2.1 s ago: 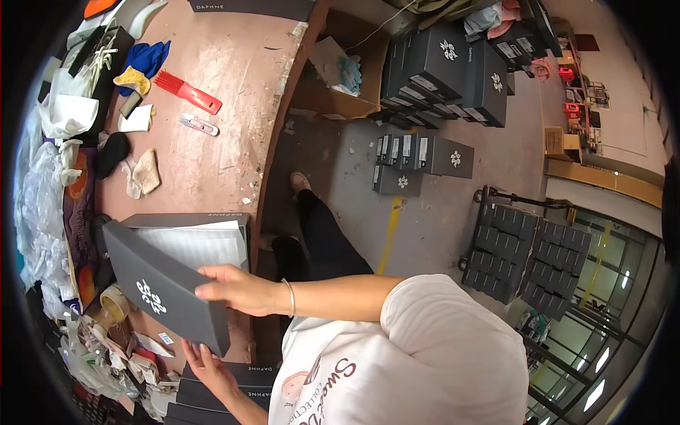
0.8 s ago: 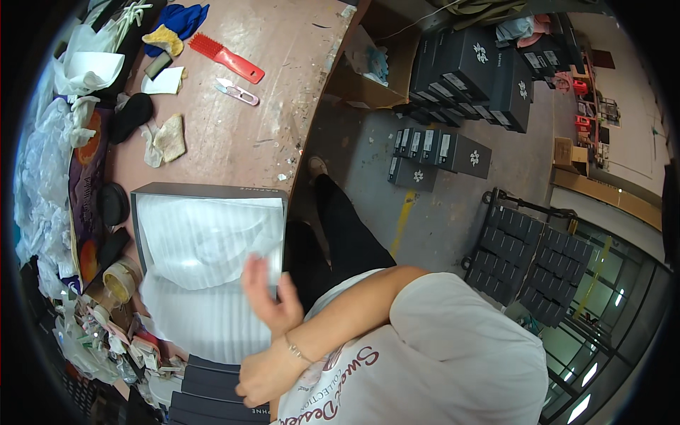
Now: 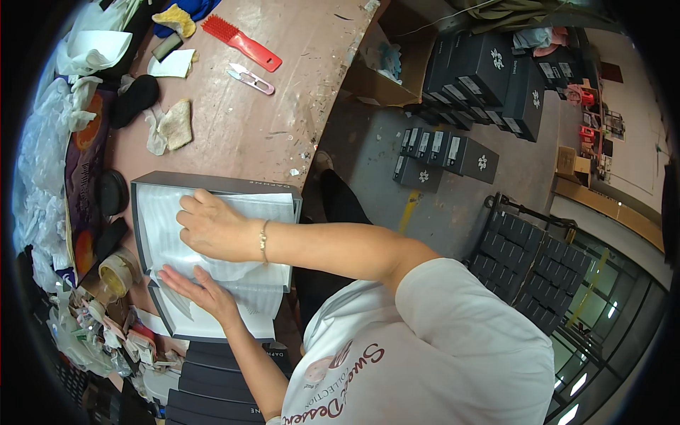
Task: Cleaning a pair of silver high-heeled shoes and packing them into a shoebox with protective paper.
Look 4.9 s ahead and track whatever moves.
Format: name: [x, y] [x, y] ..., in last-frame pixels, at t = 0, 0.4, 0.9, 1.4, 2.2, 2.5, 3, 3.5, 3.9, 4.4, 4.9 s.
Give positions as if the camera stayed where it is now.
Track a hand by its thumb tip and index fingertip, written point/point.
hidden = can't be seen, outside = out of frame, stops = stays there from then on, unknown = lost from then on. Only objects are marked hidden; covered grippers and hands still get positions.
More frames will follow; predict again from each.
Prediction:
dark grey shoebox base: [212, 228] [212, 228] [212, 228] [212, 228] [202, 239] [189, 235] [127, 363] stops
white ribbed foam sheet: [207, 244] [199, 236] [215, 146] [194, 144] [192, 158] [158, 154] stops
white fabric shoe bag: hidden hidden [184, 207] [184, 207] [184, 207] [184, 207] [146, 231] [122, 250] [140, 284] [202, 298] [143, 316]
silver high-heeled shoe: hidden hidden hidden hidden hidden hidden hidden hidden [95, 281] [124, 224] [176, 213]
left hand: [195, 267]/[165, 265] [196, 277]/[167, 268] [201, 264]/[170, 258] [255, 264]/[217, 266] [193, 297]/[205, 287] [197, 292]/[165, 296] [211, 253]/[188, 251] [205, 290]/[191, 280] [198, 313]/[175, 280] [217, 334]/[182, 299] [174, 363]/[165, 345]
right hand: [198, 243]/[198, 235] [211, 258]/[208, 254] [252, 331]/[221, 318] [232, 205]/[207, 172] [216, 214]/[205, 186] [190, 249]/[168, 224] [176, 257]/[171, 241] [122, 213]/[93, 209] [166, 265]/[162, 257] [146, 219]/[113, 187] [213, 208]/[184, 158]

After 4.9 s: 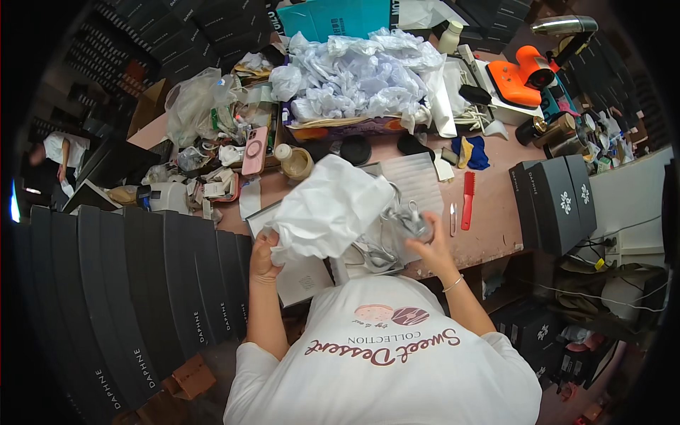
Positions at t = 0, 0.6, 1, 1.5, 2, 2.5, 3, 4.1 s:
white fabric shoe bag: [327, 207] [354, 265] [307, 243] [283, 231] stops
silver high-heeled shoe: [404, 221] [368, 212] [368, 212] [368, 211] [317, 235] [320, 239] [330, 244] [377, 223]
silver high-heeled shoe: [372, 255] [372, 255] [372, 255] [372, 255] [372, 255] [351, 219] [351, 225] [351, 225]
left hand: [274, 230]/[282, 221] [320, 259]/[327, 253] [243, 255]/[251, 244] [333, 248]/[330, 235] [312, 224]/[331, 228] [306, 233]/[324, 233] [324, 238]/[338, 239] [338, 224]/[385, 199]
right hand: [408, 239]/[424, 213] [364, 269]/[349, 258] [373, 242]/[371, 234] [390, 260]/[381, 239] [378, 216]/[377, 198] [361, 250]/[369, 245] [339, 228]/[338, 203] [396, 198]/[397, 180]

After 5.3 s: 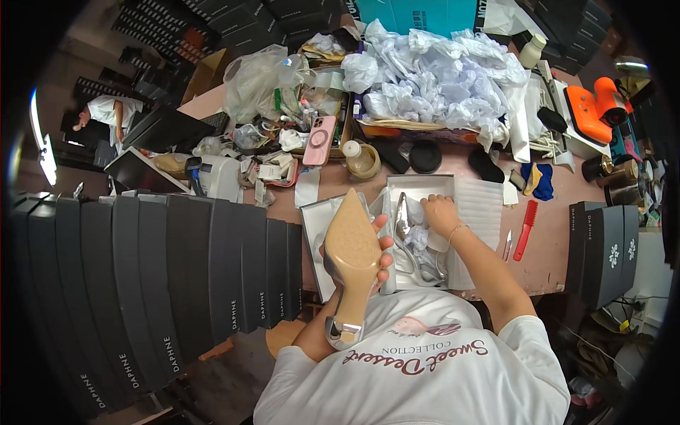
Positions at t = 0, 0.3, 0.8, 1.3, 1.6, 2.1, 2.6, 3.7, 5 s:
white ribbed foam sheet: [478, 218] [478, 218] [487, 224] [469, 238] stops
silver high-heeled shoe: [351, 263] [363, 262] [359, 262] [394, 268] [389, 265] [404, 269] [398, 268] [377, 273] [390, 287]
beige and yellow cleaning rag: hidden hidden hidden [477, 209] [473, 210] [496, 200] [423, 248] [457, 145] [394, 251]
clear plastic bottle with white cap: [359, 158] [359, 158] [359, 158] [359, 158] [359, 158] [359, 158] [359, 158] [415, 135] [361, 158]
left hand: [325, 240]/[385, 218] [344, 236]/[410, 226] [342, 231]/[381, 216] [394, 241]/[417, 243] [383, 238]/[409, 237] [398, 237]/[425, 234] [381, 239]/[411, 237] [355, 250]/[381, 245] [365, 265]/[397, 263]
right hand: [429, 210]/[426, 206] [428, 211]/[426, 207] [437, 201]/[441, 177] [498, 212]/[498, 210] [483, 218]/[480, 208] [500, 214]/[497, 208] [420, 256]/[416, 238] [450, 139]/[455, 129] [392, 274]/[394, 264]

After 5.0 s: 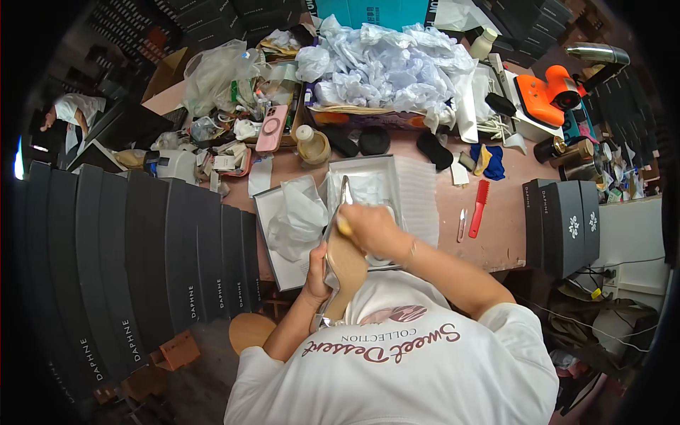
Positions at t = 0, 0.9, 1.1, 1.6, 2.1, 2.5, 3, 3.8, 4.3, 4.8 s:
silver high-heeled shoe: [344, 266] [330, 262] [324, 262] [288, 241] [283, 229] stops
silver high-heeled shoe: [346, 193] [346, 193] [346, 193] [349, 203] [352, 212] [354, 219] [342, 245] [332, 252] [323, 254] [322, 255]
beige and yellow cleaning rag: [344, 224] [351, 258] [349, 278] [235, 178] [209, 179] [394, 226] [342, 163] [307, 140] [321, 123] [308, 160]
clear plastic bottle with white cap: [311, 143] [311, 143] [311, 143] [311, 143] [311, 143] [311, 143] [311, 143] [305, 149] [307, 140] [296, 159]
crumpled paper stuffing: [364, 219] [364, 219] [364, 219] [365, 218] [366, 218] [367, 218] [363, 212] [355, 204] stops
left hand: [317, 242]/[349, 240] [310, 234]/[344, 237] [304, 234]/[337, 233] [275, 223]/[295, 216] [330, 233]/[333, 232] [354, 227]/[358, 227] [343, 264]/[369, 275] [320, 222]/[345, 219] [308, 228]/[335, 224] [308, 231]/[333, 226]
right hand: [344, 248]/[345, 237] [352, 281]/[350, 277] [351, 275]/[352, 269] [252, 191]/[253, 181] [231, 207]/[234, 197] [389, 213]/[388, 221] [341, 150]/[335, 155] [321, 144]/[302, 131] [321, 129]/[315, 119] [321, 157]/[304, 145]

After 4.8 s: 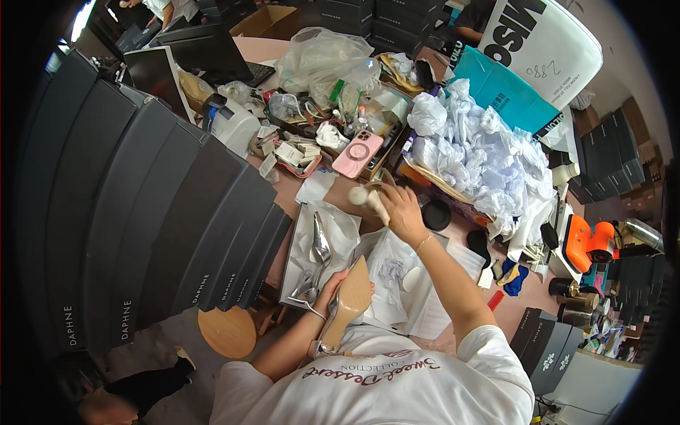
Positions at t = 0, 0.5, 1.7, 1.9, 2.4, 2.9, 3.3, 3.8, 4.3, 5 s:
silver high-heeled shoe: [347, 301] [308, 216] [406, 235] [381, 244] [361, 230] [370, 238] [366, 251] [355, 297] [336, 302] [301, 297]
beige and yellow cleaning rag: [377, 205] [375, 204] [436, 195] [440, 202] [401, 187] [430, 202] [426, 214] [392, 277] [376, 296] [319, 198]
clear plastic bottle with white cap: [367, 197] [341, 190] [384, 192] stops
left hand: [344, 270]/[366, 275] [295, 186]/[314, 186] [413, 241]/[404, 205] [395, 241]/[392, 214] [371, 237]/[377, 208] [379, 244]/[381, 217] [373, 256]/[385, 226] [364, 285]/[386, 279] [345, 285]/[373, 289] [301, 282]/[323, 276]
right hand: [388, 207]/[381, 188] [382, 209]/[378, 189] [427, 196]/[425, 191] [435, 206]/[433, 200] [395, 188]/[392, 183] [423, 202]/[424, 197] [424, 226]/[415, 229] [401, 274]/[399, 258] [382, 314]/[377, 284] [329, 200]/[321, 195]

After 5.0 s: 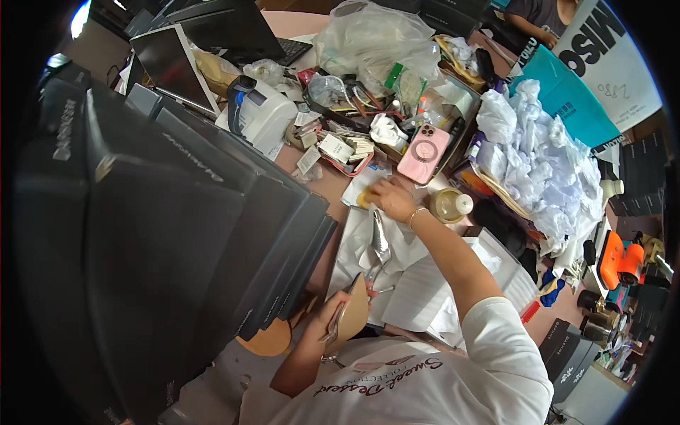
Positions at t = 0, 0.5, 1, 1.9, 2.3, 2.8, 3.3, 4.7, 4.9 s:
silver high-heeled shoe: [379, 244] [379, 244] [379, 244] [379, 244] [379, 244] [379, 244] [379, 244] [418, 312] [431, 340]
silver high-heeled shoe: [351, 316] [352, 308] [354, 313] [416, 331] [423, 344] [417, 344] [427, 353] [487, 345] [487, 345]
beige and yellow cleaning rag: [365, 197] [375, 174] [369, 186] [415, 309] [443, 275] [433, 274] [447, 282] [488, 264] [465, 264]
left hand: [348, 295]/[370, 286] [350, 292]/[371, 283] [350, 297]/[372, 287] [405, 280]/[429, 288] [412, 284]/[434, 294] [405, 285]/[424, 293] [412, 288]/[433, 299] [399, 332]/[403, 319] [422, 342]/[429, 325]
right hand: [377, 200]/[368, 194] [383, 188]/[375, 175] [378, 194]/[368, 185] [408, 320]/[417, 316] [413, 313]/[423, 312] [406, 307]/[419, 304] [413, 320]/[424, 314] [483, 270]/[472, 275] [466, 270]/[459, 278]

